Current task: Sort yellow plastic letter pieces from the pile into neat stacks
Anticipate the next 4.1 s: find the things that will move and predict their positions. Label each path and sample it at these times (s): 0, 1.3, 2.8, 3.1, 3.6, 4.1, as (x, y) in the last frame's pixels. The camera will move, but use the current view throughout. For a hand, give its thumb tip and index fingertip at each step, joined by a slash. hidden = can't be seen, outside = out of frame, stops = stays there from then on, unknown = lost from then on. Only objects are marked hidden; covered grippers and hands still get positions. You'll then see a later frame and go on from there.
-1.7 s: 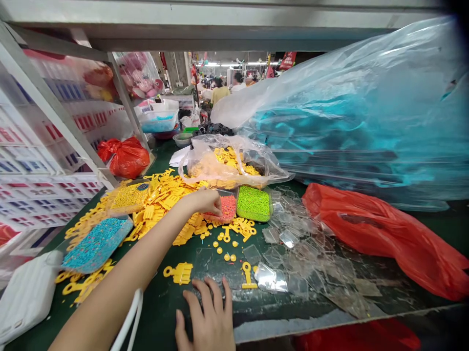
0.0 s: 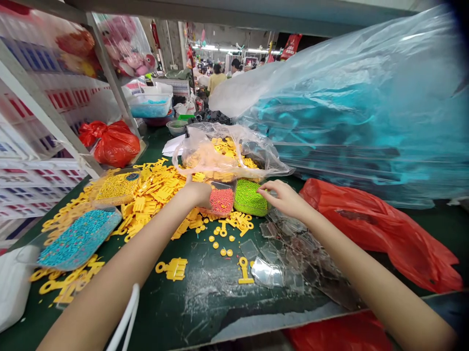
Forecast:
left hand: (212, 210)/(203, 206) (184, 262)/(185, 261) (182, 262)/(188, 261) (179, 255)/(185, 254) (183, 265)/(190, 261) (176, 255)/(182, 255)
right hand: (260, 191)/(256, 194) (210, 248)/(213, 249) (177, 293)/(176, 296) (178, 291)/(178, 294) (177, 288)/(177, 289) (178, 270)/(176, 273)

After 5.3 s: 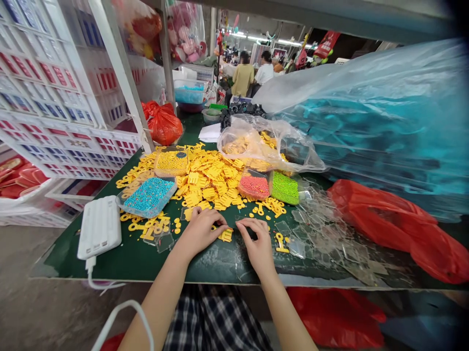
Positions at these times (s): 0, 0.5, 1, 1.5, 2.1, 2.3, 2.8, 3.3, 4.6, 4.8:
left hand: (229, 224)/(225, 228) (228, 226)/(226, 230) (222, 225)/(224, 223) (226, 227)/(224, 231) (227, 226)/(222, 232) (227, 225)/(222, 230) (221, 229)/(219, 232) stops
right hand: (239, 223)/(235, 226) (237, 226)/(232, 227) (229, 240)/(226, 240) (228, 239)/(227, 242) (228, 239)/(227, 242) (227, 240)/(227, 242) (228, 240)/(227, 242) (228, 240)/(227, 243) (230, 239)/(228, 239) (234, 236)/(232, 237)

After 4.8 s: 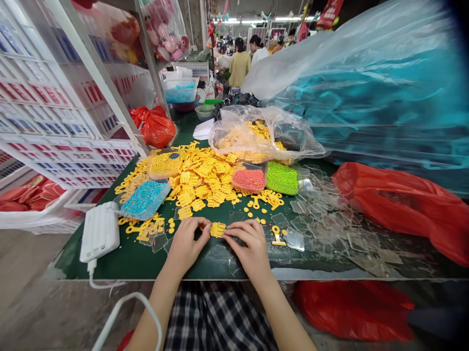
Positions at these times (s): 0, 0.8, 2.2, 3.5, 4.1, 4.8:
left hand: (208, 225)/(209, 229) (205, 225)/(204, 237) (284, 161)/(281, 168) (149, 194)/(150, 198) (114, 190)/(127, 193) (187, 212)/(189, 214)
right hand: (223, 234)/(221, 234) (232, 222)/(232, 235) (334, 171)/(321, 173) (173, 166)/(173, 169) unknown

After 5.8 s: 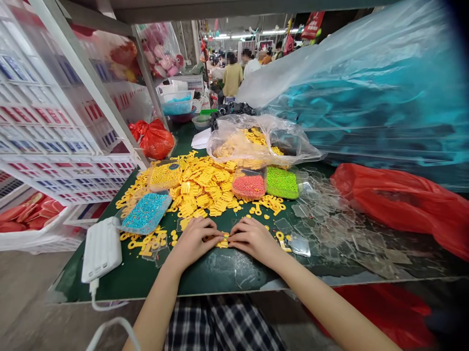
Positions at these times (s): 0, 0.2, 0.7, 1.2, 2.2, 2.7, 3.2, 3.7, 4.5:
left hand: (223, 236)/(223, 237) (218, 228)/(218, 228) (225, 238)/(226, 238) (220, 234)/(225, 233) (213, 226)/(215, 226) stops
right hand: (227, 246)/(225, 244) (227, 245)/(225, 244) (229, 242)/(227, 241) (225, 243)/(225, 242) (236, 223)/(231, 224) (257, 224)/(254, 223) (256, 215)/(256, 217) (238, 231)/(238, 233) (234, 230)/(230, 233)

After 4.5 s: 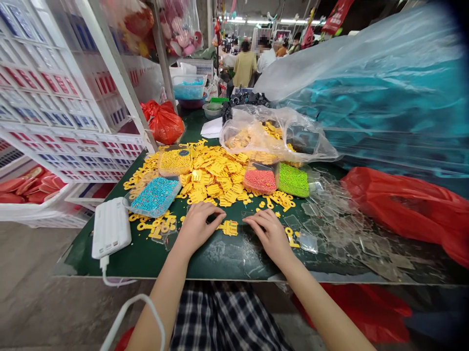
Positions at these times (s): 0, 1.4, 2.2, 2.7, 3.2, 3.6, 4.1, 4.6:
left hand: (224, 215)/(224, 217) (168, 200)/(174, 195) (217, 218)/(226, 220) (222, 222)/(230, 225) (199, 194)/(201, 191) (156, 185)/(155, 187) (165, 188)/(162, 191) (206, 196)/(202, 200)
right hand: (247, 220)/(241, 224) (175, 162)/(177, 164) (239, 189)/(238, 191) (273, 179)/(270, 181) (266, 184)/(264, 187) (265, 185)/(262, 188) (269, 182)/(267, 186) (269, 182)/(267, 188)

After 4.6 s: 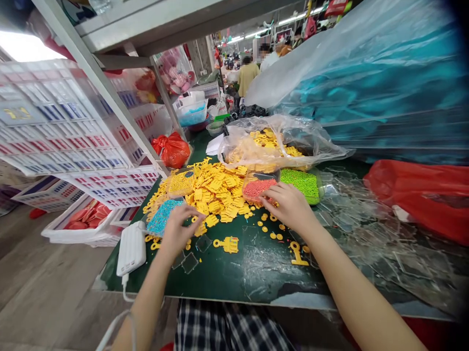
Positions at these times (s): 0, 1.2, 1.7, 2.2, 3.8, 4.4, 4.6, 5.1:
left hand: (202, 215)/(201, 219) (227, 239)/(232, 238) (229, 242)/(232, 244) (225, 238)/(232, 236) (214, 237)/(221, 237) stops
right hand: (261, 196)/(263, 201) (256, 203)/(258, 207) (256, 203)/(257, 207) (256, 203)/(258, 208) (262, 184)/(268, 182) (268, 186)/(272, 186) (267, 185)/(270, 186) (267, 185)/(270, 189)

